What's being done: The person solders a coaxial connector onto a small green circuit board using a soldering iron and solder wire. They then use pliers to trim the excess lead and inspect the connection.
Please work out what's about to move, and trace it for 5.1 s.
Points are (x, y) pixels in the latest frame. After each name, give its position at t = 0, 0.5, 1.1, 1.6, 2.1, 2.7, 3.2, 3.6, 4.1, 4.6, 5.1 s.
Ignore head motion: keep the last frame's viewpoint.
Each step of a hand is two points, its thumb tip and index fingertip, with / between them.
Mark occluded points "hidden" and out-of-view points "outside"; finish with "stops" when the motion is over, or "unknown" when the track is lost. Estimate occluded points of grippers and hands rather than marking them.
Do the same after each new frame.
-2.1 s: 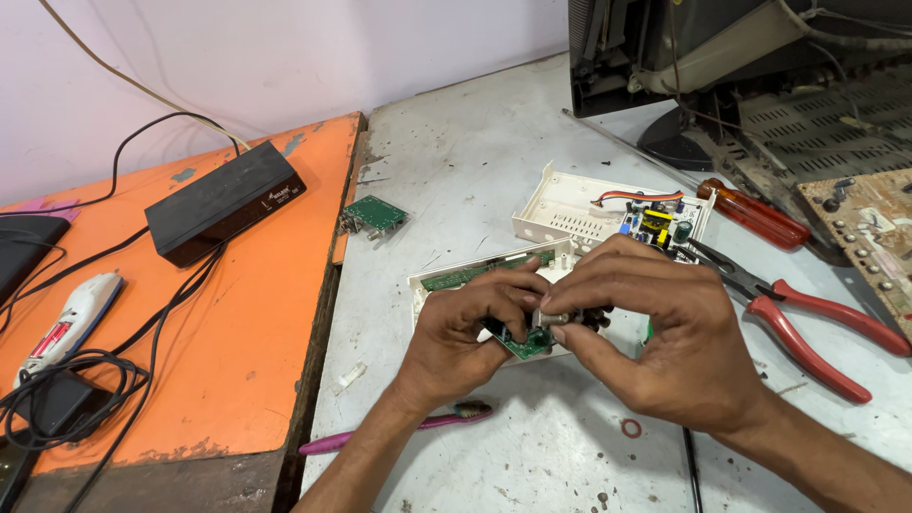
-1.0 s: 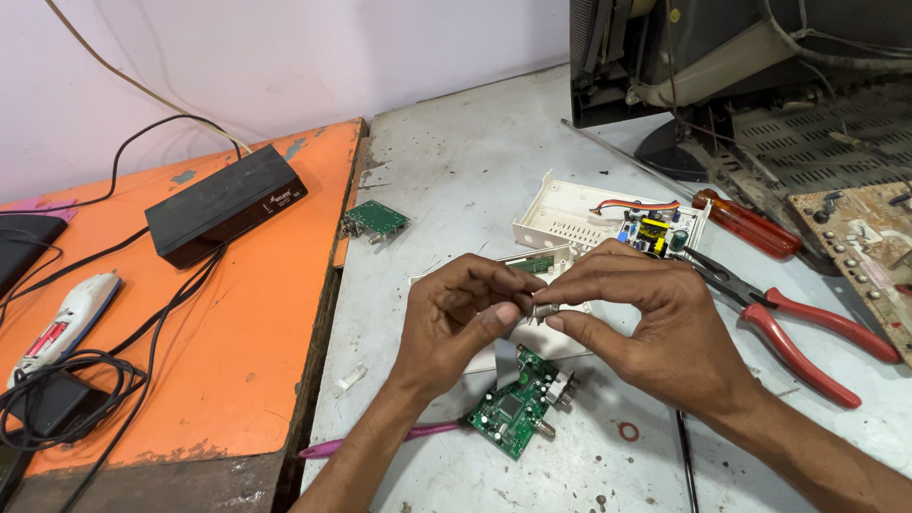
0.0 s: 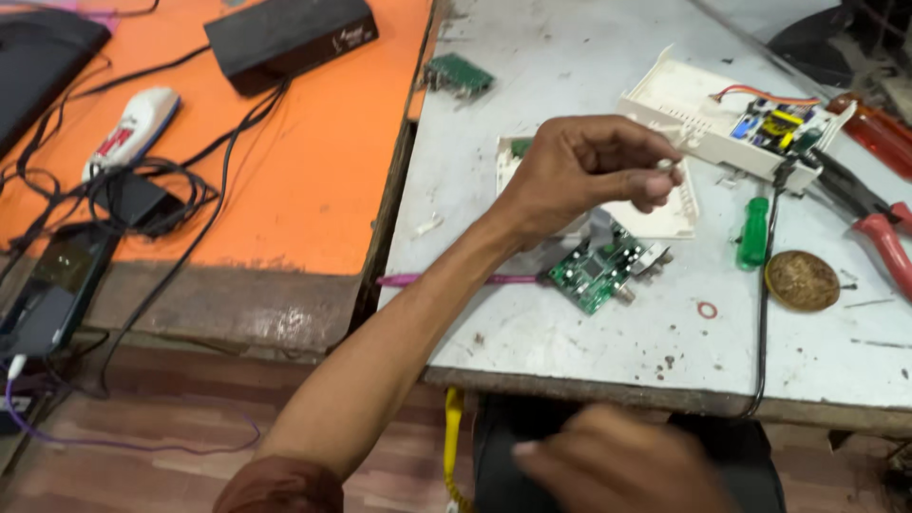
small silver coaxial connector: (665, 167) (671, 217) (656, 259) (667, 283) (667, 279) (666, 281) stops
yellow soldering iron: (453, 420) (466, 443) outside outside (867, 452) (805, 442) (800, 443) (797, 440) (802, 438) (795, 440) (793, 441)
left hand: (659, 182)/(675, 153) (665, 235)/(684, 223) (653, 280)/(670, 267) (654, 297)/(674, 291) (653, 295)/(673, 281) (655, 297)/(666, 279) (657, 299)/(667, 283) (651, 299)/(660, 284) stops
right hand: (553, 480)/(528, 445) (485, 490)/(478, 456) outside outside outside/(885, 468) (843, 497)/(841, 476) (841, 493)/(844, 470) (843, 494)/(844, 474) (849, 484)/(848, 461) (833, 508)/(831, 468) (834, 499)/(839, 476)

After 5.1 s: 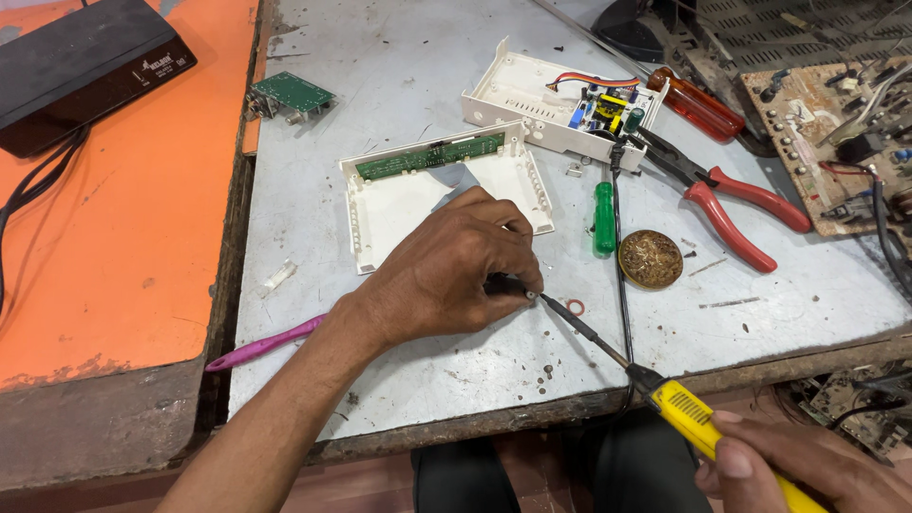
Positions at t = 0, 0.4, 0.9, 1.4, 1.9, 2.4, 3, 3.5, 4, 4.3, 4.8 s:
small silver coaxial connector: (530, 295) (529, 295) (529, 295) (546, 274) (533, 293) (546, 289) (544, 282) (542, 283) stops
yellow soldering iron: (685, 409) (687, 411) (685, 414) (815, 451) (761, 443) (753, 404) (749, 439) (731, 438) (727, 440) stops
left hand: (527, 312)/(529, 296) (526, 312)/(530, 295) (526, 312)/(531, 295) (543, 292)/(542, 284) (526, 307)/(529, 294) (539, 314)/(548, 284) (535, 277)/(544, 262) (535, 277)/(541, 263) stops
right hand: (729, 452)/(729, 425) (727, 445)/(734, 425) (720, 445)/(732, 430) (802, 473)/(791, 442) (793, 476)/(781, 442) (838, 412)/(805, 410) (796, 434)/(795, 409) (784, 431)/(785, 404) (780, 433)/(782, 406) (777, 434)/(778, 408) (771, 439)/(771, 411)

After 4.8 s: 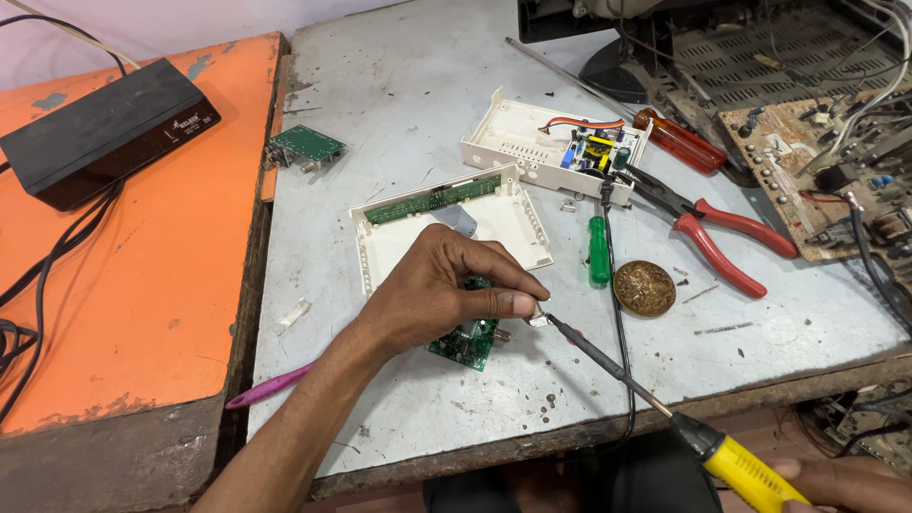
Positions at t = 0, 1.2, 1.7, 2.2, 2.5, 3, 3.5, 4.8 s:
small silver coaxial connector: (537, 316) (541, 328) (548, 325) (546, 326) (550, 331) (541, 323) stops
yellow soldering iron: (741, 470) (733, 480) (733, 477) (757, 464) (732, 452) (719, 443) (714, 438) (712, 437)
left hand: (530, 309)/(537, 298) (535, 326)/(545, 309) (541, 330)/(555, 313) (525, 331)/(555, 321) (537, 343)/(551, 329) (536, 337)/(552, 291) (535, 337)/(550, 295) (534, 337)/(547, 299)
right hand: (790, 464)/(788, 435) (777, 474)/(772, 445) (779, 480)/(771, 449) (797, 495)/(783, 468) (779, 492)/(766, 451) (755, 478)/(758, 449) (750, 469)/(754, 442) (750, 470)/(753, 442)

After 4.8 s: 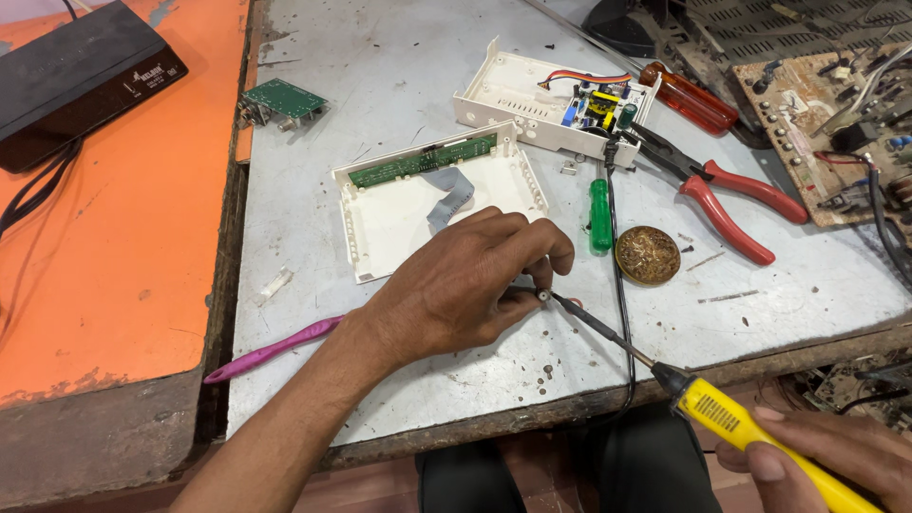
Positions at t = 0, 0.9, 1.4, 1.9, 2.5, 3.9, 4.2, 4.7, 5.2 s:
small silver coaxial connector: (543, 295) (545, 293) (545, 292) (544, 291) (546, 288) hidden hidden (527, 233) (447, 133)
yellow soldering iron: (714, 409) (725, 411) (721, 407) (720, 407) (722, 411) outside hidden hidden hidden
red-handled long-nose pliers: (700, 177) (700, 177) (700, 177) (700, 177) (700, 177) (700, 177) (700, 177) (709, 173) (578, 97)
left hand: (538, 309)/(555, 268) (539, 308)/(553, 268) (540, 307)/(554, 266) (539, 310)/(560, 268) (541, 307)/(558, 271) (536, 309)/(533, 290) (528, 303)/(530, 287) (531, 249)/(539, 217) (459, 146)/(459, 106)
right hand: (753, 441)/(756, 413) (765, 433)/(753, 408) (776, 427)/(762, 414) (774, 426)/(763, 412) (763, 435)/(755, 410) outside/(351, 475) (543, 468)/(540, 393) (720, 210)/(733, 172) (548, 130)/(535, 109)

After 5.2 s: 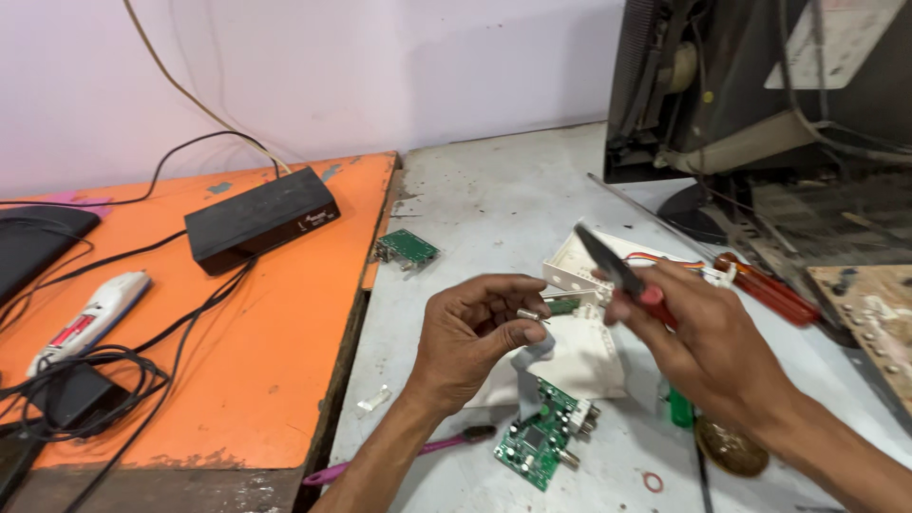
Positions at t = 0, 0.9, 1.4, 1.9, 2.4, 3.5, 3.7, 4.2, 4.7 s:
small silver coaxial connector: (529, 315) (540, 312) (533, 312) (537, 310) (540, 315) (543, 327) (542, 333) (526, 306) (529, 308)
red-handled long-nose pliers: (644, 294) (638, 346) (637, 353) (638, 355) (633, 357) (633, 379) (629, 389) (612, 378) (612, 381)
left hand: (538, 327)/(541, 295) (530, 324)/(530, 308) (536, 328)/(524, 294) (532, 318)/(524, 303) (538, 325)/(535, 302) (534, 334)/(541, 316) (537, 340)/(544, 321) (524, 314)/(523, 294) (528, 317)/(527, 297)
right hand: (616, 319)/(605, 298) (634, 357)/(612, 308) (625, 368)/(605, 332) (623, 374)/(602, 333) (620, 377)/(596, 337) (598, 395)/(603, 386) (596, 411)/(598, 398) (583, 394)/(595, 413) (586, 392)/(603, 423)

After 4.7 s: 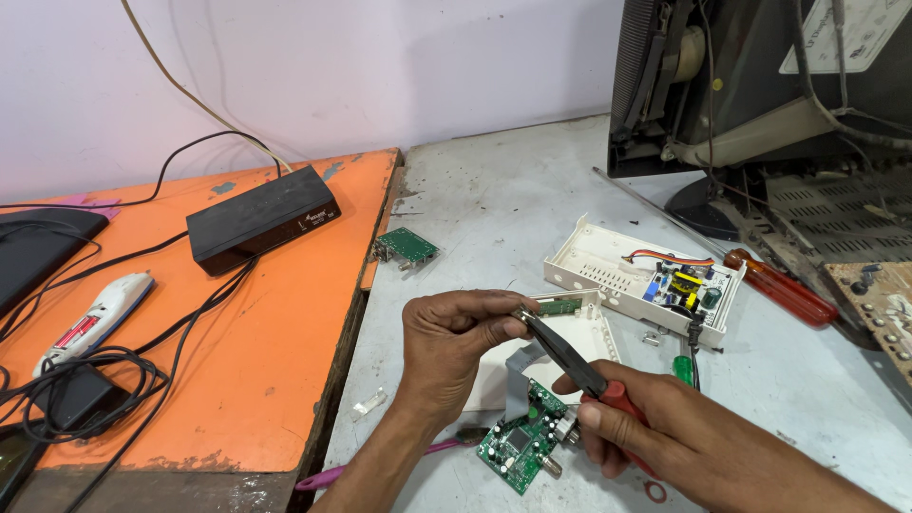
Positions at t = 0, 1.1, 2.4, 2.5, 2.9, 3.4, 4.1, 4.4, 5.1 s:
small silver coaxial connector: (520, 313) (524, 323) (527, 320) (528, 322) (546, 354) (579, 436) (620, 353) (609, 348) (577, 402)
green circuit board with chip and jacks: (526, 437) (526, 437) (526, 437) (526, 437) (526, 437) (526, 437) (529, 440) (548, 404) (558, 390)
red-handled long-nose pliers: (608, 390) (628, 425) (805, 383) (842, 416) (877, 439) (863, 457) stops
left hand: (519, 323)/(518, 302) (528, 332)/(531, 306) (528, 337)/(533, 316) (530, 343)/(535, 321) (550, 374)/(557, 348) (585, 452)/(603, 366) outside/(546, 415) (527, 487)/(552, 374) (563, 460)/(547, 358)
right hand: (582, 401)/(601, 433) (641, 401)/(597, 435) (765, 390)/(771, 345) (799, 422)/(808, 365) (835, 448)/(883, 403) (624, 465)/(611, 414) (639, 362)/(621, 331) (626, 357)/(611, 328) (597, 421)/(575, 398)

